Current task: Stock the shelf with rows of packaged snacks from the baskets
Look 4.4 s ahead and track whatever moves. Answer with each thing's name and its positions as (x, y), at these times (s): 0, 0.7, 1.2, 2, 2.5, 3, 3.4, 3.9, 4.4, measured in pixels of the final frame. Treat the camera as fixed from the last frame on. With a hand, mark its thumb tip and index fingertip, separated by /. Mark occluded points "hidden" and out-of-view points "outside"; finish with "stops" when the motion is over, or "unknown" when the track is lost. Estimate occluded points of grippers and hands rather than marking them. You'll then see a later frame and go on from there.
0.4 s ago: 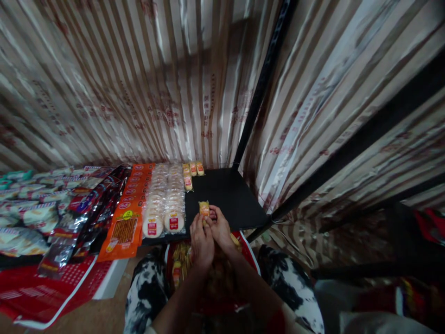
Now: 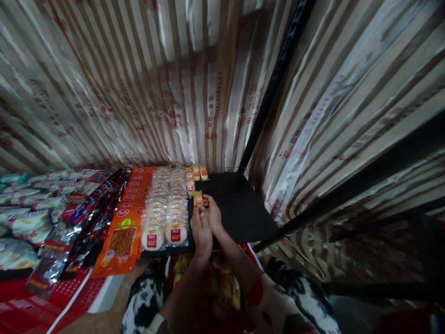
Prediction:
small yellow snack packet with red label: (198, 200) (191, 194) stops
small yellow snack packet with red label: hidden hidden hidden (197, 282) (206, 289) (217, 271) (210, 233) (198, 208) (194, 201)
left hand: (201, 215)/(199, 207) (196, 203)/(196, 198) (202, 213)/(201, 208) (200, 296)/(198, 288) (201, 294)/(200, 282) (210, 277)/(213, 260) (211, 246)/(207, 230) (202, 226)/(199, 216) (199, 219)/(194, 211)
right hand: (201, 205)/(202, 198) (196, 200)/(195, 196) (203, 211)/(200, 202) (211, 288)/(205, 282) unknown

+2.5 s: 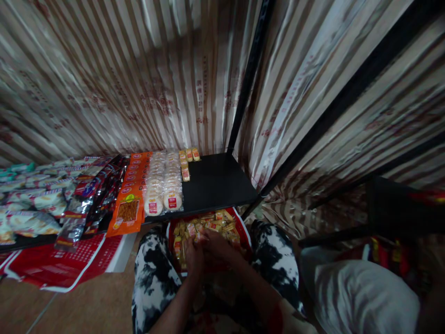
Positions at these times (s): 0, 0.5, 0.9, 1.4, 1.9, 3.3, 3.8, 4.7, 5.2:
small yellow snack packet with red label: (200, 238) (206, 220) (200, 196) (191, 181) (188, 176) stops
small yellow snack packet with red label: hidden hidden hidden hidden hidden hidden hidden (202, 224) (200, 210)
left hand: (196, 243)/(195, 237) (201, 226)/(203, 216) (201, 205)/(199, 196) (195, 194)/(192, 188) (192, 189)/(189, 185) (187, 243)/(186, 236) unknown

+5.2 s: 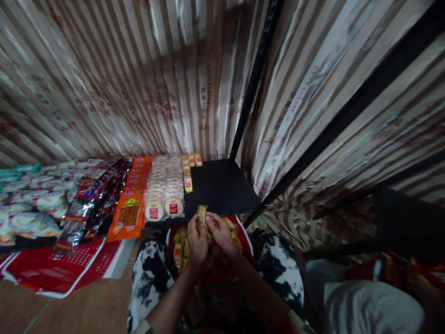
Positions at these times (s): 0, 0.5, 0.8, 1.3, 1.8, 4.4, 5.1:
small yellow snack packet with red label: (202, 217) (201, 215) (200, 219) (202, 214) (194, 195) (189, 190) (189, 190)
right hand: (206, 218)/(204, 215) (208, 216)/(208, 210) (208, 216)/(201, 207) (206, 216)/(205, 213) (197, 197)/(197, 196) (210, 239)/(206, 235) (211, 232)/(209, 227)

